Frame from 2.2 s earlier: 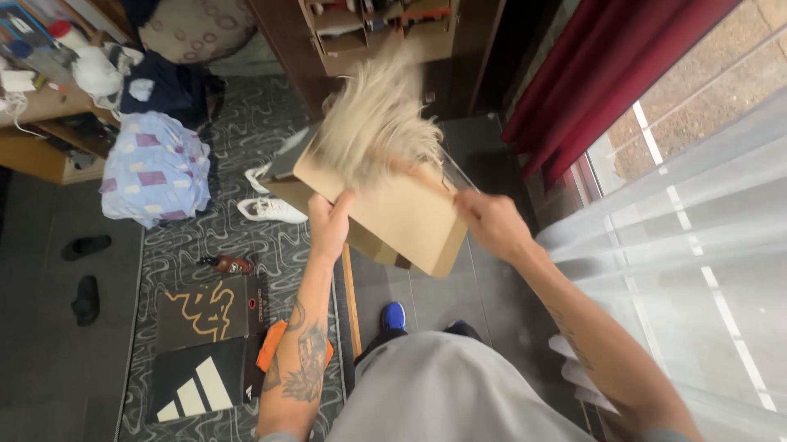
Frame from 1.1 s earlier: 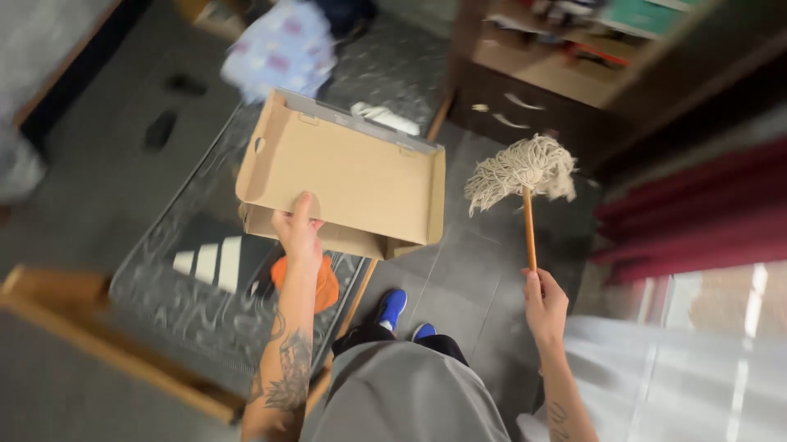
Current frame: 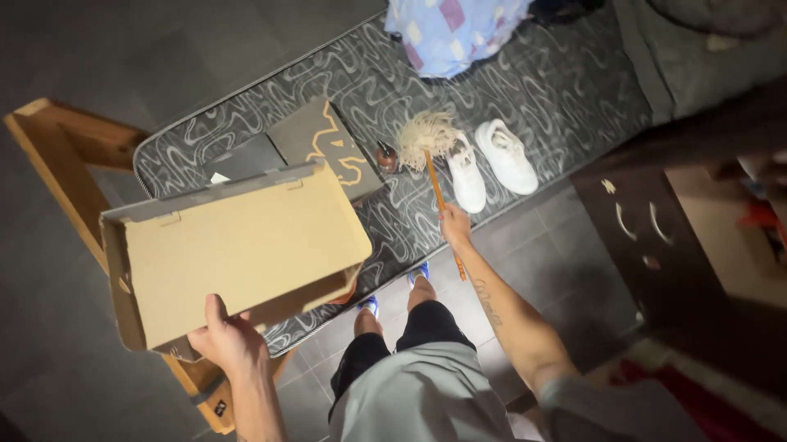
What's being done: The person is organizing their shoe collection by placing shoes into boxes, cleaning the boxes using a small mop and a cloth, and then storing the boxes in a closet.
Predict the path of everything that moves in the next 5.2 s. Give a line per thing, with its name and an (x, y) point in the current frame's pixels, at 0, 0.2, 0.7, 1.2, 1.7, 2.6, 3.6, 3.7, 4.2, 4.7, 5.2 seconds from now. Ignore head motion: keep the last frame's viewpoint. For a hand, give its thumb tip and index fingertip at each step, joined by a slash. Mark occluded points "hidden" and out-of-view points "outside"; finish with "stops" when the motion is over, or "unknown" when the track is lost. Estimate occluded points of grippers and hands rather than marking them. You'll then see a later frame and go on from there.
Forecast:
grey Adidas shoebox: (236, 258) (271, 244) (300, 230) (292, 229) (237, 215) (271, 256) (184, 309) (184, 305) (188, 294) (420, 298) (545, 424)
small mop with wooden handle: (430, 162) (420, 157) (414, 156) stops
orange cloth: (347, 295) (347, 295) (347, 295) (347, 295) (347, 295) (347, 295) (310, 260) (325, 257) (341, 250) (488, 366) outside
left hand: (220, 295)/(211, 333) (254, 281)/(252, 314) (272, 278)/(266, 284) (166, 305)/(170, 311) (129, 297)/(73, 264) (178, 347)/(151, 317) (188, 360)/(164, 374) (191, 360)/(165, 371) (183, 371)/(120, 377) (361, 372)/(300, 303) outside/(448, 381)
right hand: (447, 213)/(437, 214) (443, 191)/(435, 196) (412, 206)/(396, 173) (401, 219)/(391, 165) (376, 180)/(367, 189) (388, 161)/(355, 177) (291, 279)/(317, 264) (316, 276)/(330, 255) (378, 240)/(377, 221) (424, 293)/(446, 255) (616, 414)/(659, 414)

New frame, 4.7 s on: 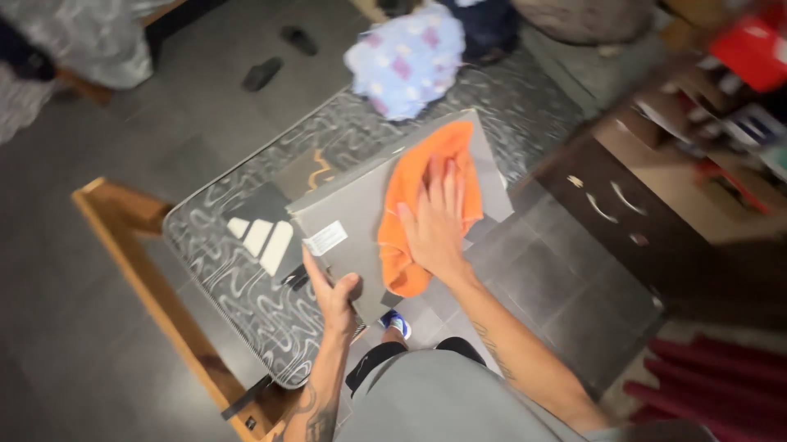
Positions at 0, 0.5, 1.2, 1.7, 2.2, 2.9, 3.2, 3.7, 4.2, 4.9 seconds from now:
grey Adidas shoebox: (391, 215) (508, 285) (494, 269) (514, 292) (535, 333) (534, 340) (522, 338) (556, 345) (557, 374) (529, 343)
orange cloth: (428, 203) (636, 310) (625, 314) (692, 354) (586, 339) (559, 333) (596, 359) (649, 298) (671, 385) (653, 384)
left hand: (354, 276)/(301, 239) (466, 331)/(422, 265) (425, 313)/(397, 234) (421, 349)/(400, 236) (460, 367)/(458, 264) (481, 372)/(488, 279) (474, 375)/(484, 279) (479, 405)/(474, 259) (523, 416)/(554, 303) (510, 394)/(537, 287)
right hand: (395, 214)/(408, 189) (571, 278)/(596, 257) (576, 318)/(578, 302) (651, 336)/(652, 315) (539, 352)/(552, 280) (532, 340)/(550, 298) (544, 353)/(567, 296) (585, 394)/(636, 327) (611, 422)/(591, 359) (568, 400)/(609, 303)

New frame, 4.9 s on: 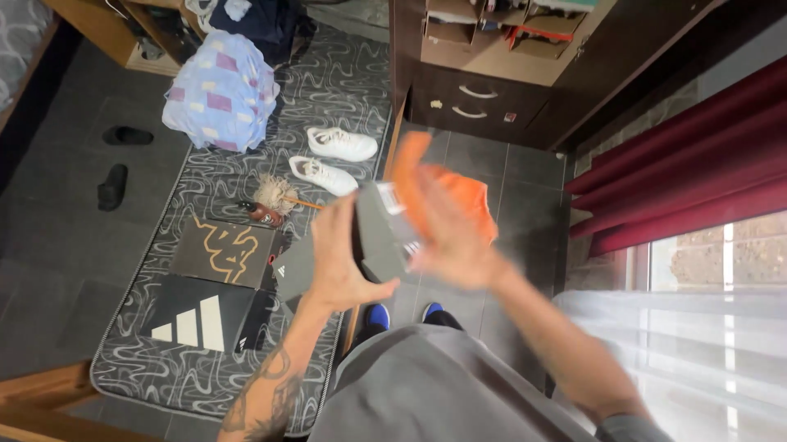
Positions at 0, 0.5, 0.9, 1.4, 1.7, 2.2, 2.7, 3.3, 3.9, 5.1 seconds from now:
grey Adidas shoebox: (381, 236) (419, 208) (424, 210) (392, 230) (395, 220) (375, 227) (376, 235) (391, 189) (379, 211) (384, 223)
orange cloth: (445, 196) (526, 164) (519, 149) (474, 190) (437, 178) (457, 175) (442, 186) (491, 165) (473, 184) (501, 163)
left hand: (398, 284)/(354, 190) (345, 271)/(284, 194) (328, 284)/(261, 187) (383, 291)/(309, 186) (394, 287)/(312, 188) (384, 277)/(310, 193) (373, 285)/(312, 188) (274, 211)/(311, 217) (354, 260)/(286, 209) (351, 289)/(278, 203)
right hand: (407, 253)/(410, 165) (493, 231)/(512, 133) (533, 182)/(540, 141) (452, 248)/(428, 206) (408, 263)/(391, 193) (416, 229)/(410, 182) (424, 276)/(407, 178) (436, 238)/(429, 210) (437, 187)/(442, 147) (496, 175)/(494, 161)

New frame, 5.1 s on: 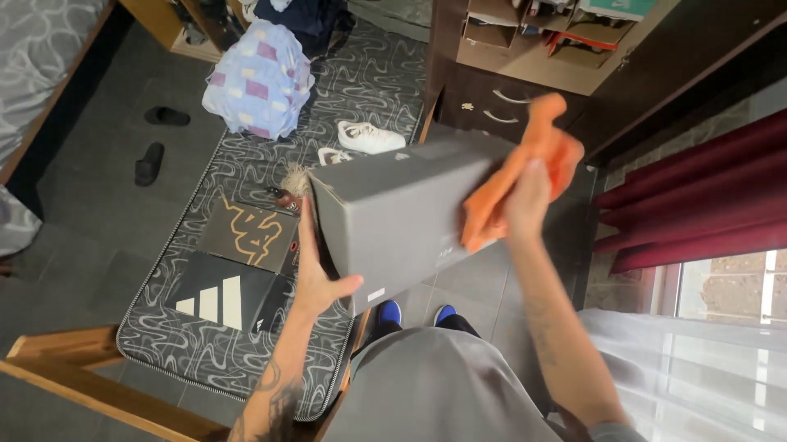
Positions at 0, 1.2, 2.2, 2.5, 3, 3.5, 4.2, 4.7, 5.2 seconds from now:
grey Adidas shoebox: (406, 219) (412, 252) (437, 227) (444, 227) (407, 243) (381, 254) (345, 202) (363, 249) (176, 356)
orange cloth: (526, 169) (439, 226) (502, 178) (532, 171) (484, 204) (431, 239) (476, 217) (426, 249) (323, 276)
left hand: (367, 280)/(304, 190) (404, 301)/(357, 211) (386, 295)/(322, 199) (399, 301)/(329, 195) (415, 294)/(355, 192) (406, 296)/(364, 205) (278, 202)/(267, 184) (353, 263)/(265, 224) (203, 356)/(102, 408)
right hand: (520, 181)/(519, 167) (428, 243)/(418, 196) (484, 264)/(489, 163) (506, 218)/(500, 195) (448, 226)/(447, 155) (403, 248)/(396, 188) (500, 198)/(471, 212) (406, 226)/(414, 210) (312, 258)/(320, 256)

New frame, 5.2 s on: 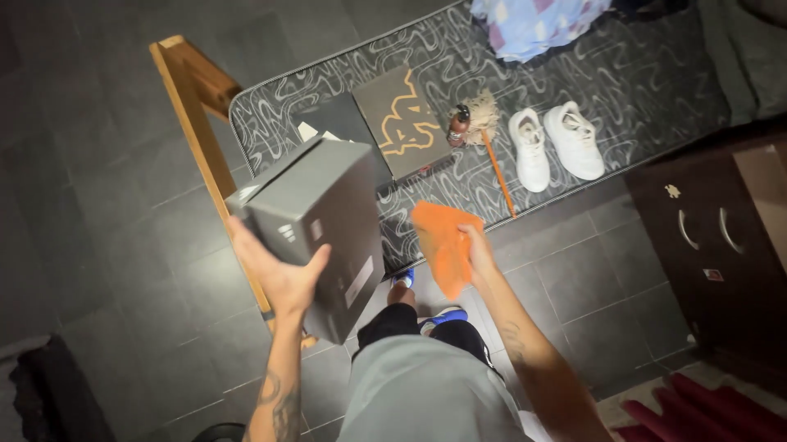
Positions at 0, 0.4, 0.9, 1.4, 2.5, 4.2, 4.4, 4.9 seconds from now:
grey Adidas shoebox: (317, 227) (261, 225) (321, 186) (583, 258) outside outside stops
orange cloth: (445, 243) (363, 171) (369, 159) stops
left hand: (336, 248)/(237, 218) (270, 228)/(176, 227) (335, 203)/(247, 169) (685, 342)/(726, 259) outside outside outside outside
right hand: (456, 223)/(458, 224) (372, 156)/(364, 158) (380, 193)/(391, 159) (695, 269)/(645, 228) outside outside outside outside

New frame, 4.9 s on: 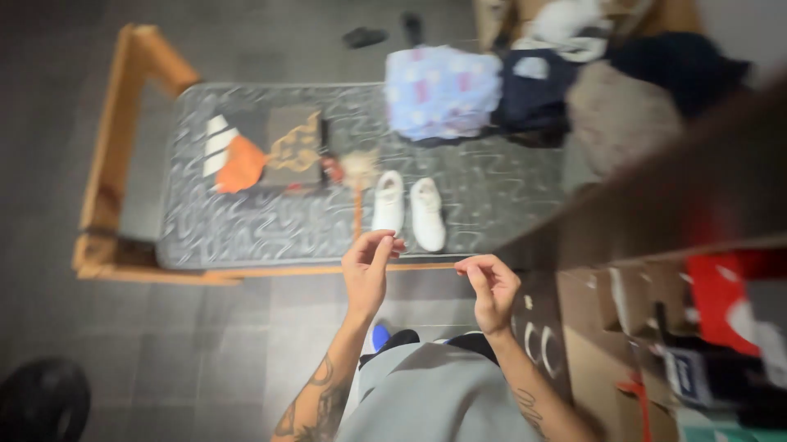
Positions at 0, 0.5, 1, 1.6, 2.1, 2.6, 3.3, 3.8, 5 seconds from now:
white sneaker: (389, 206) (389, 206) (389, 206) (370, 194) (295, 181) (459, 291) outside outside outside
left hand: (390, 238)/(396, 234) (211, 253)/(218, 250) (258, 191)/(264, 192) (269, 179)/(272, 179) (272, 205)/(291, 166) (400, 296)/(422, 276) (727, 402)/(708, 376) outside (730, 331)/(770, 306)
right hand: (470, 263)/(462, 270) (325, 228)/(322, 233) (361, 195)/(369, 187) (371, 196)/(381, 196) (300, 202)/(305, 187) (409, 315)/(464, 313) (760, 408)/outside outside outside

